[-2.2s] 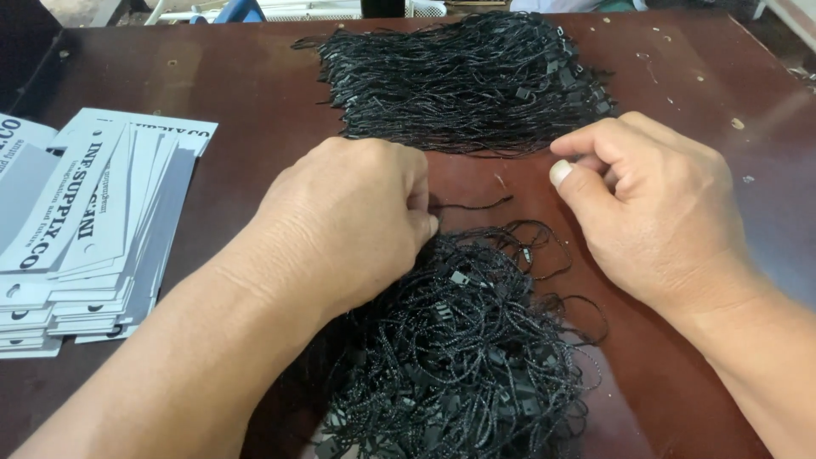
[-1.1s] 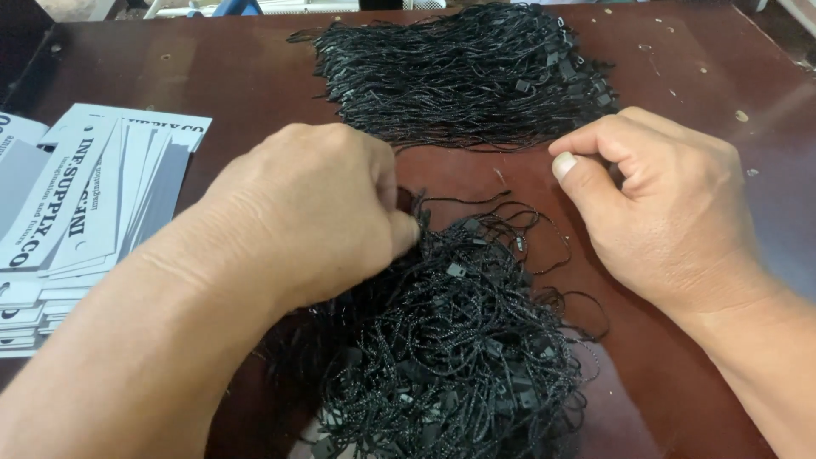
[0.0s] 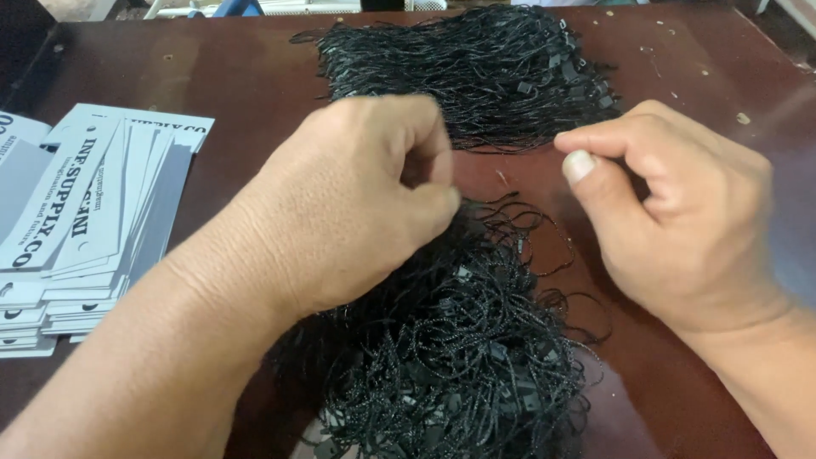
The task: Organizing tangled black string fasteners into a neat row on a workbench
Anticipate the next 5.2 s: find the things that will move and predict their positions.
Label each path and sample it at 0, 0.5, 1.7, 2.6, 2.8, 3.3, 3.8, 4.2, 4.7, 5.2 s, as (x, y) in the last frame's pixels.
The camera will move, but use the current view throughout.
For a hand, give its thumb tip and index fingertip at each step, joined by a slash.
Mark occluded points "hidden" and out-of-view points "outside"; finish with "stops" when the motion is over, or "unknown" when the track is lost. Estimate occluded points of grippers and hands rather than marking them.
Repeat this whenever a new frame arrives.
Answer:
tangled pile of black string fasteners: (446, 338) (466, 353) (458, 353) (465, 361) (462, 356) (452, 334) (451, 338) (451, 341) (447, 349) (447, 349)
black string fastener: hidden (528, 216) (539, 182) (534, 180) (561, 194) (532, 119) hidden hidden hidden (496, 186)
left hand: (432, 193)/(425, 206) (527, 205)/(517, 151) (481, 222)/(499, 223) (577, 192)/(534, 116) (541, 199)/(537, 226) (473, 86)/(458, 108) (488, 143)/(507, 177) (476, 143)/(495, 157) (420, 145)/(430, 169) (403, 125)/(413, 155)
right hand: (583, 144)/(565, 146) (514, 207)/(523, 188) (584, 152)/(581, 155) (551, 172)/(556, 155) (579, 136)/(609, 118) (619, 130)/(613, 118) (653, 128)/(649, 126) (588, 170)/(571, 162) (531, 238)/(526, 248) (607, 179)/(594, 173)

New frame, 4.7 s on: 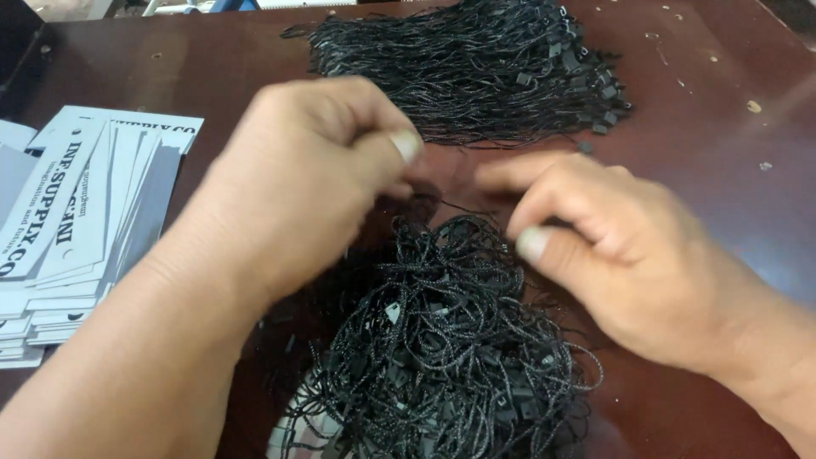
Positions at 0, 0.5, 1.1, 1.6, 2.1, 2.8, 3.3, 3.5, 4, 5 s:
black string fastener: hidden (481, 187) (491, 169) (493, 149) (493, 177) (487, 146) stops
left hand: (408, 142)/(418, 167) (390, 122)/(400, 152) (387, 150)/(388, 171) (359, 154)/(383, 150) (366, 183)/(376, 188) (361, 141)/(354, 157) (356, 137)/(357, 153) (350, 123)/(361, 128) (450, 312)/(420, 286) (334, 247)/(351, 256)
right hand: (525, 238)/(520, 247) (604, 174)/(591, 168) (587, 179)/(576, 180) (629, 146)/(617, 142) (626, 160)/(615, 167) (613, 136)/(619, 143) (623, 130)/(618, 153) (623, 134)/(624, 143) (626, 134)/(627, 142) (629, 131)/(628, 140)

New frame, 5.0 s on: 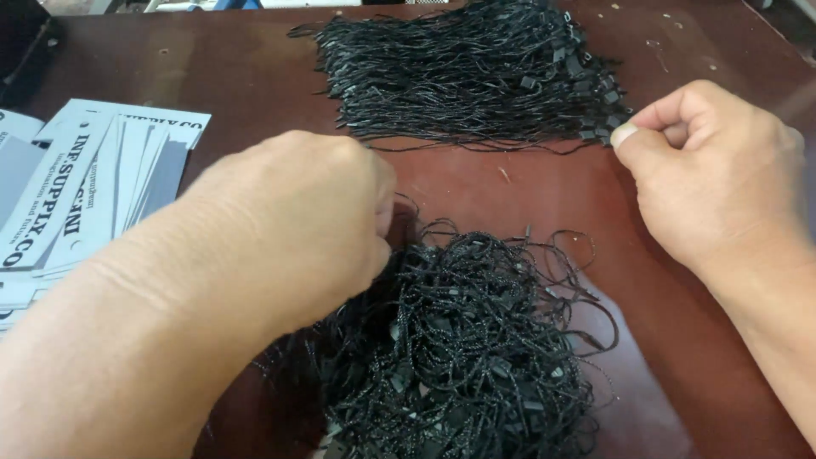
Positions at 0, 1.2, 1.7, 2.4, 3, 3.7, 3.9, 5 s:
left hand: (345, 241)/(360, 251) (475, 225)/(496, 240) (488, 229)/(497, 231) (310, 160)/(343, 191) (313, 148)/(318, 167) (302, 81)/(311, 120) (382, 189)/(409, 206) (331, 193)/(331, 202)
right hand: (633, 134)/(632, 143) (598, 149)/(598, 141) (528, 233)/(530, 239) (520, 248)/(523, 243) (522, 249)/(524, 240) (523, 243)/(526, 237) (525, 226)/(527, 215) (535, 246)/(525, 252)

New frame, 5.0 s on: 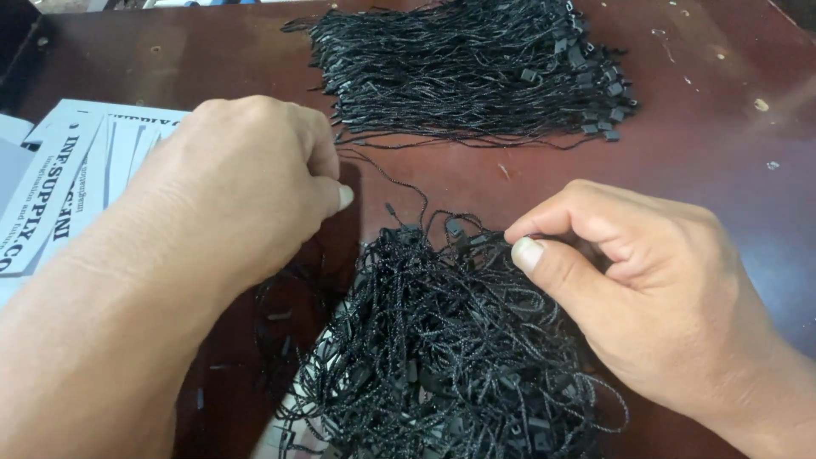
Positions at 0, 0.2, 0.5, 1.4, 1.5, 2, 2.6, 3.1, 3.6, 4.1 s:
black string fastener: (372, 163) (372, 163) (373, 162) (394, 199) (395, 194) (397, 184) (505, 220) (518, 211) (540, 205) (544, 189)
left hand: (321, 194)/(322, 203) (322, 183)/(319, 205) (316, 193)/(312, 194) (310, 241)/(332, 261) (316, 217)/(329, 242) (310, 211)/(335, 222) (442, 179)/(479, 168) (495, 195)/(533, 180) (521, 210)/(510, 231) (497, 180)/(490, 197)
right hand: (531, 247)/(521, 252) (529, 247)/(521, 256) (528, 248)/(520, 256) (544, 233)/(531, 231) (558, 217)/(543, 208) (577, 194)/(566, 180) (539, 223)/(532, 196) (518, 220)/(530, 209) (548, 205)/(564, 198) (597, 183)/(604, 187)

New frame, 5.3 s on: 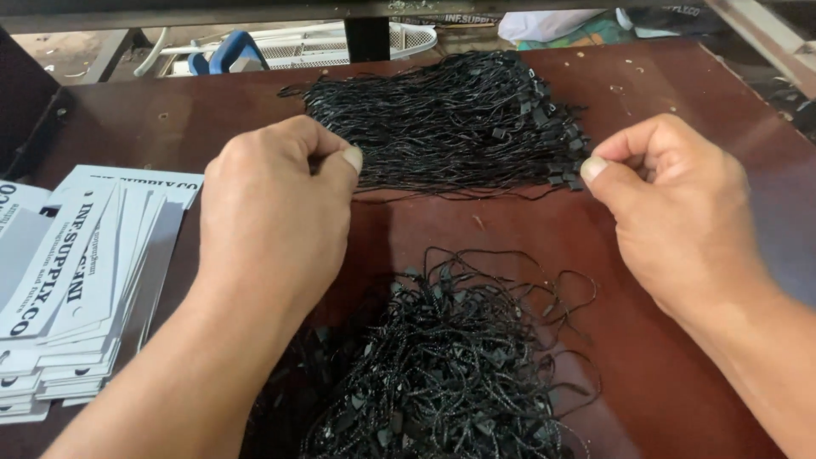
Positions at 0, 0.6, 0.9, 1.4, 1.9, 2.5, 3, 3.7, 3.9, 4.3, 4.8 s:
tangled pile of black string fasteners: (427, 376) (427, 376) (427, 376) (427, 376) (429, 386) (431, 391) (439, 395) (439, 401) (441, 401) (439, 403) (439, 396)
black string fastener: (472, 186) (466, 193) (469, 190) (460, 201) (460, 201) hidden hidden hidden hidden hidden hidden
black string fastener: hidden hidden hidden hidden hidden (449, 256) (482, 255) (517, 235) (519, 232) (531, 229) (531, 213)
left hand: (345, 154)/(355, 187) (350, 179)/(356, 191) (344, 173)/(352, 173) (414, 195)/(401, 218) (410, 264)/(434, 267) (432, 244)/(435, 249) (488, 250)/(469, 242) (491, 267)/(489, 290) (476, 276)/(488, 288) (508, 283)/(479, 310) (479, 277)/(476, 289)
right hand: (595, 169)/(597, 174) (580, 177)/(576, 184) (599, 171)/(587, 175) (559, 212)/(517, 210) (570, 197)/(543, 190) (549, 200)/(531, 199) (481, 265)/(494, 240) (556, 192)/(564, 195) (576, 178)/(566, 163) (579, 164)/(588, 161) (636, 150)/(639, 144)

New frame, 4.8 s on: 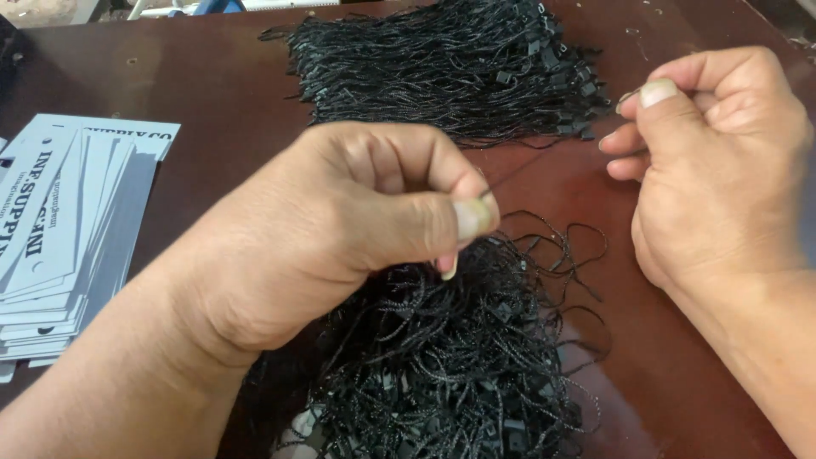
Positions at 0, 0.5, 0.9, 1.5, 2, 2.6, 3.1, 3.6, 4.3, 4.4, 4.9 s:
black string fastener: (542, 153) (560, 177) (554, 166) (510, 189) (526, 102) (529, 128) (534, 135) (513, 117) (484, 128) (470, 124) (460, 142)
left hand: (485, 215)/(481, 230) (469, 270)/(517, 244) (455, 242)/(474, 229) (530, 231)/(534, 211) (412, 84)/(434, 121) (422, 125)/(422, 135) (444, 168)/(438, 172) (389, 176)/(404, 154) (315, 147)/(331, 148) (306, 146)/(322, 140) (293, 174)/(337, 180)
right hand: (660, 85)/(664, 77) (686, 85)/(685, 78) (690, 81)/(691, 73) (533, 157)/(543, 162) (648, 86)/(646, 81) (645, 91)/(642, 85) (640, 91)/(641, 87) (648, 96)/(645, 86) (641, 98)/(644, 87) (627, 104)/(636, 90) (609, 139)/(582, 135)

